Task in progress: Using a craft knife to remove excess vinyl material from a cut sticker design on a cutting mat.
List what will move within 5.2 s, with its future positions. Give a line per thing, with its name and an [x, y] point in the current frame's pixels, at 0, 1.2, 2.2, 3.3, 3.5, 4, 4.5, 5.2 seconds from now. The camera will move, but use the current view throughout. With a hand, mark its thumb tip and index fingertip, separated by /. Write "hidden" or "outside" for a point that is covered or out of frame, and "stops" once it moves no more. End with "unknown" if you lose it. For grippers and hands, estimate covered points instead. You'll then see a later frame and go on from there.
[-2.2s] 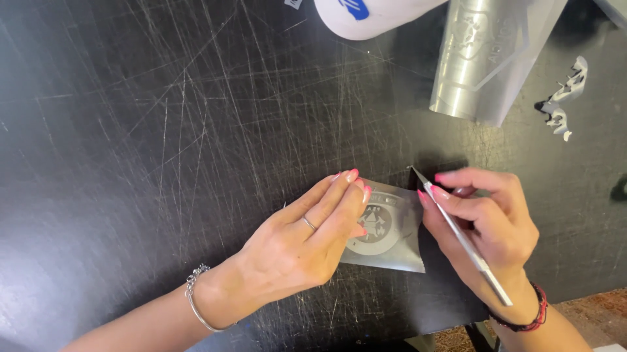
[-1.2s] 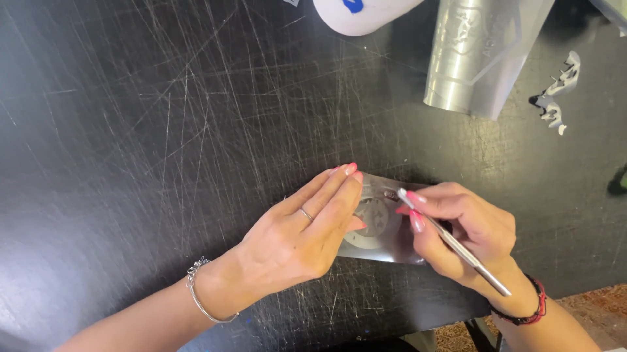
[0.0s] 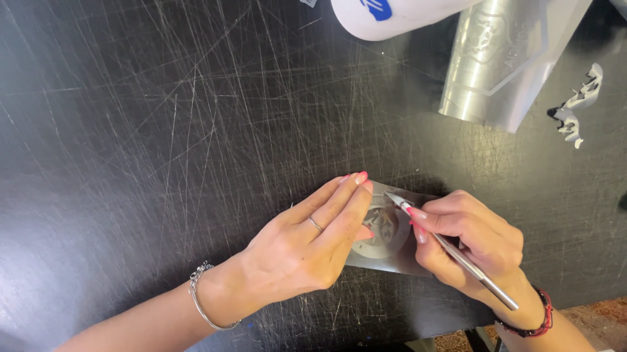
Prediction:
silver craft knife: [452, 250] [507, 208] [438, 280] [433, 286] [433, 286] [432, 290] [439, 284] [472, 268]
left hand: [381, 228]/[364, 203] [377, 234]/[359, 200] [369, 242]/[390, 229] [366, 230]/[386, 231] [364, 227]/[387, 231] [366, 232]/[382, 235] [362, 225]/[383, 232] [369, 237]/[379, 235]
right hand: [420, 226]/[415, 218] [493, 198]/[510, 225] [415, 257]/[426, 263] [405, 264]/[415, 263] [406, 260]/[417, 260] [404, 263]/[412, 262] [410, 266]/[415, 256] [434, 253]/[448, 253]

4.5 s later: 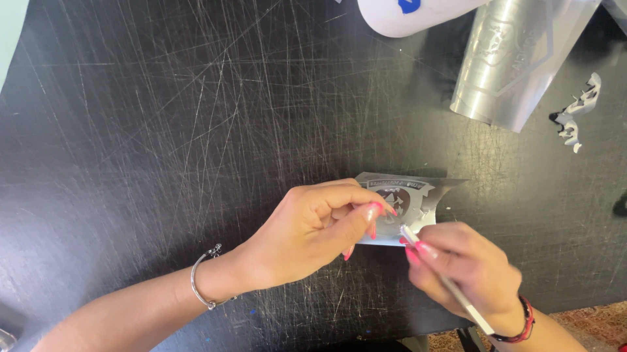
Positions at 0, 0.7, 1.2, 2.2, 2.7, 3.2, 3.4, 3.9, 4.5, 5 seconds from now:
silver craft knife: [443, 275] [476, 259] [478, 269] [451, 273] [455, 270] [456, 270] [459, 269] [462, 265] [458, 275] [457, 272]
left hand: [374, 211]/[392, 220] [379, 223]/[388, 222] [367, 229]/[371, 231] [368, 241]/[363, 247] [370, 242]/[364, 247] [372, 235]/[366, 244] [370, 234]/[369, 243] [371, 231]/[366, 243] stops
right hand: [414, 258]/[421, 246] [439, 244]/[453, 244] [434, 255]/[447, 253] [416, 260]/[426, 261] [417, 258]/[422, 250] [418, 257]/[423, 248] [422, 260]/[424, 247] [428, 257]/[430, 250] [418, 264]/[422, 252] [422, 260]/[425, 251]

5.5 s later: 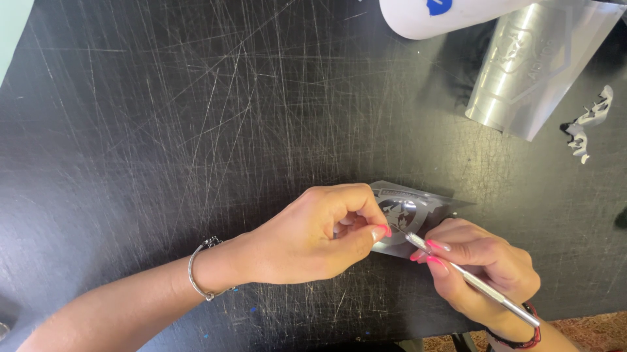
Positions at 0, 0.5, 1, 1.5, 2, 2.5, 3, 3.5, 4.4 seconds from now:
silver craft knife: [467, 276] [473, 267] [476, 259] [485, 262] [481, 264] [476, 270] [509, 279] [510, 233] [506, 245]
left hand: [382, 230]/[377, 242] [378, 237]/[385, 239] [378, 234]/[383, 240] [384, 231]/[385, 240] [384, 225]/[391, 237] [375, 218]/[391, 232] [376, 216]/[386, 227] [371, 206]/[376, 218] [381, 215]/[384, 250]
right hand: [432, 261]/[436, 252] [437, 255]/[438, 248] [444, 248]/[443, 244] [456, 249]/[452, 247] [446, 254]/[449, 250] [438, 260]/[441, 253] [467, 262]/[470, 262] [482, 199]/[479, 207] [477, 216]/[483, 220]

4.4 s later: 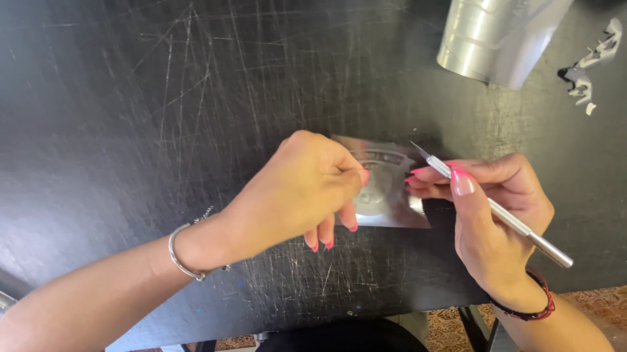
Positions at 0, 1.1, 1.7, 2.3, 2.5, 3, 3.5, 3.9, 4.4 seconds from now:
silver craft knife: [491, 204] [438, 224] [431, 231] [420, 228] [423, 229] [424, 228] [425, 223] [432, 226] [439, 228]
clear vinyl sheet with round silver emblem: [369, 185] [368, 184] [370, 170] [364, 171] [366, 170] [370, 171] stops
left hand: [351, 178]/[354, 214] [347, 162]/[352, 206] [371, 184]/[355, 145] [368, 184]/[350, 145] [366, 183]/[351, 145] stops
right hand: [459, 175]/[467, 180] [406, 202]/[408, 200] [404, 206]/[412, 201] [400, 196]/[407, 198] [400, 198]/[408, 196] [403, 198]/[412, 197] [401, 189]/[408, 194] [405, 196]/[417, 197] [410, 200]/[422, 199]

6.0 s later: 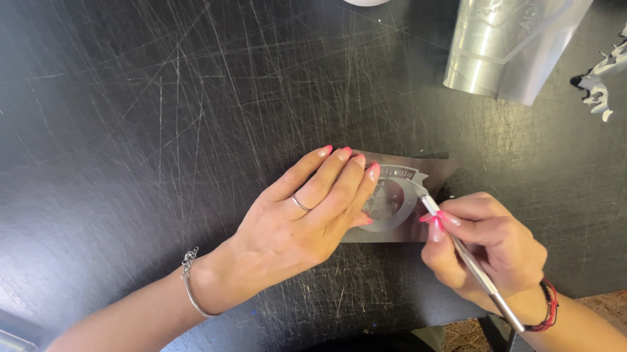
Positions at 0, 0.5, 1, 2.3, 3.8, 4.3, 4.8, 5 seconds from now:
silver craft knife: [466, 256] hidden hidden [489, 257] [458, 251] [457, 251] [472, 256] [502, 261]
clear vinyl sheet with round silver emblem: [381, 200] [380, 199] [370, 212] [358, 196] [356, 186] [356, 187] [356, 183] [363, 180]
left hand: [382, 214]/[375, 168] [378, 211]/[370, 168] [320, 186]/[368, 173] [377, 226]/[388, 194] [381, 217]/[383, 182] [382, 217]/[389, 181] [374, 214]/[379, 190] [352, 195]/[369, 185]

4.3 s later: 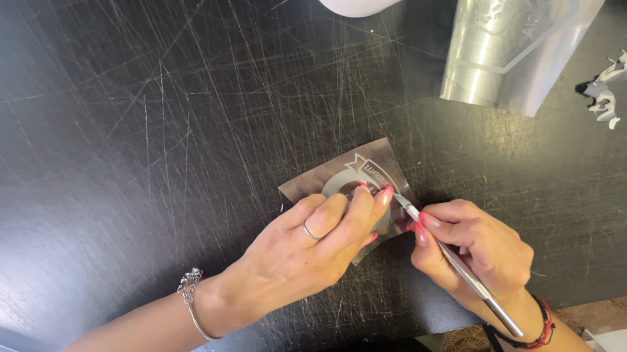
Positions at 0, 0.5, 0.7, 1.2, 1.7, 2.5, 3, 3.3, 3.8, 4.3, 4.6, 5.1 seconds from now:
silver craft knife: [457, 263] [471, 270] [503, 275] [475, 288] [455, 288] [454, 275] [460, 177] [458, 190] [459, 195] [461, 202] [468, 208] [467, 209]
clear vinyl sheet with round silver emblem: [353, 198] [352, 196] [358, 194] [366, 194] [359, 189] [357, 184] [361, 197] [359, 197] [359, 196] [361, 192] stops
left hand: [380, 229]/[386, 193] [370, 229]/[375, 204] [347, 210]/[364, 199] [349, 209]/[363, 201] [337, 232]/[362, 199] [353, 246]/[359, 220] [346, 241]/[345, 227] [342, 242]/[350, 228] [345, 239]/[348, 224] stops
right hand: [419, 227]/[431, 230] [430, 240]/[442, 240] [455, 241]/[464, 243] [440, 250]/[451, 258] [423, 254]/[432, 257] [415, 248]/[413, 241] [401, 204]/[393, 194] [398, 215]/[392, 201] [394, 219]/[391, 205] [399, 227]/[395, 209] [399, 226]/[400, 208] [399, 227]/[402, 213]

